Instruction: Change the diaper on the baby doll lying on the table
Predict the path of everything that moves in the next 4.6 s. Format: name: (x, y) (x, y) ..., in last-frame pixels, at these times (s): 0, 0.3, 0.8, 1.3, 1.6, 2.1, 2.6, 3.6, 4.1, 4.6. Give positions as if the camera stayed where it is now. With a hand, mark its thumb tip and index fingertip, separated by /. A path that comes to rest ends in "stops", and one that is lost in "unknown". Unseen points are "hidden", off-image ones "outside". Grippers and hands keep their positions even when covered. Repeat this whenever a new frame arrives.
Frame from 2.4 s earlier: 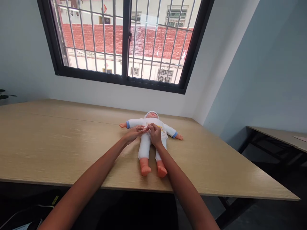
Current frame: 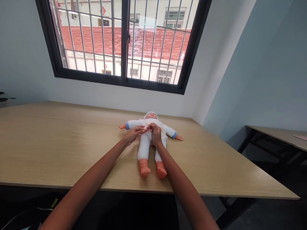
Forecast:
left hand: (145, 132)/(146, 131) (145, 132)/(146, 131) (145, 132)/(146, 131) (145, 131)/(146, 132) (146, 131)/(145, 132) (145, 130)/(145, 130) (145, 130)/(144, 129) (146, 131)/(144, 130) (138, 125)/(141, 131) (137, 121)/(145, 130)

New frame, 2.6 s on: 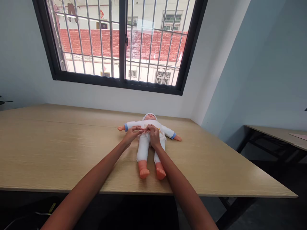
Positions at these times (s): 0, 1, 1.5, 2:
left hand: (144, 131)/(143, 130) (145, 132)/(143, 132) (137, 126)/(140, 132) (136, 123)/(144, 132)

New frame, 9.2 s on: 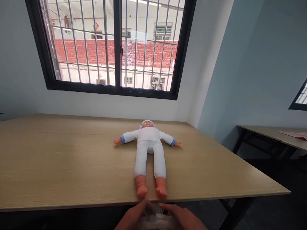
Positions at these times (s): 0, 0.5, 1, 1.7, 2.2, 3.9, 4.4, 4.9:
baby doll in white outfit: (149, 144) (149, 144) (149, 144) (147, 142) (146, 132) (149, 139) (149, 137) (149, 142)
white diaper with orange print: hidden (158, 223) (158, 200) (178, 182) (206, 144) (149, 159) (156, 161) hidden

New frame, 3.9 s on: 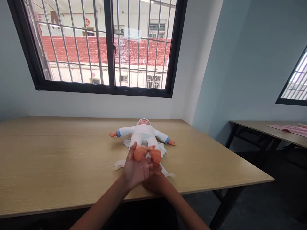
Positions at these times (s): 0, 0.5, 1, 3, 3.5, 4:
white diaper with orange print: (145, 157) (152, 159) hidden (147, 152) (146, 144) (146, 137)
left hand: (138, 142)/(155, 148) (138, 136)/(154, 140) (136, 167)/(151, 165) (135, 151)/(141, 150) unknown
right hand: (142, 176)/(138, 173) (141, 175)/(136, 162) unknown

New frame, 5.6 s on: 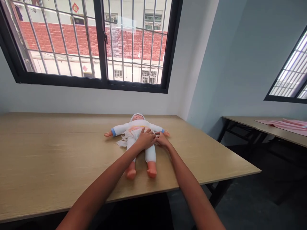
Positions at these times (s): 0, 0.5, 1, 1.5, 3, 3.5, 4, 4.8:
left hand: (157, 138)/(156, 141) (153, 138)/(153, 142) (153, 140)/(156, 136) (153, 140)/(156, 133) (149, 134)/(150, 135) (148, 133)/(149, 134) (155, 139)/(157, 134) (156, 141)/(156, 136)
right hand: (154, 140)/(156, 136) (160, 134)/(161, 132) (158, 129)/(160, 125) (156, 130)/(157, 126) (153, 133)/(152, 128) (152, 136)/(152, 129) (157, 130)/(158, 127) (156, 130)/(157, 127)

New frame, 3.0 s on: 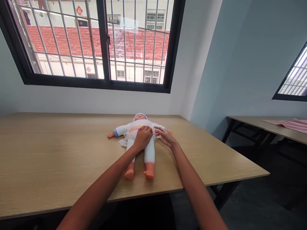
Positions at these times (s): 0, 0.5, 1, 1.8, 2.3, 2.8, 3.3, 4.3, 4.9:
left hand: (151, 134)/(153, 135) (150, 133)/(151, 134) (157, 139)/(160, 134) (158, 141)/(158, 136) (158, 142)/(156, 140) (160, 142)/(158, 142) unknown
right hand: (156, 133)/(155, 128) (155, 136)/(155, 129) (159, 130)/(161, 127) (158, 130)/(159, 127) (160, 129)/(161, 125) (150, 126)/(149, 122) (145, 128)/(141, 124) (147, 129)/(147, 128) (160, 125)/(158, 129)

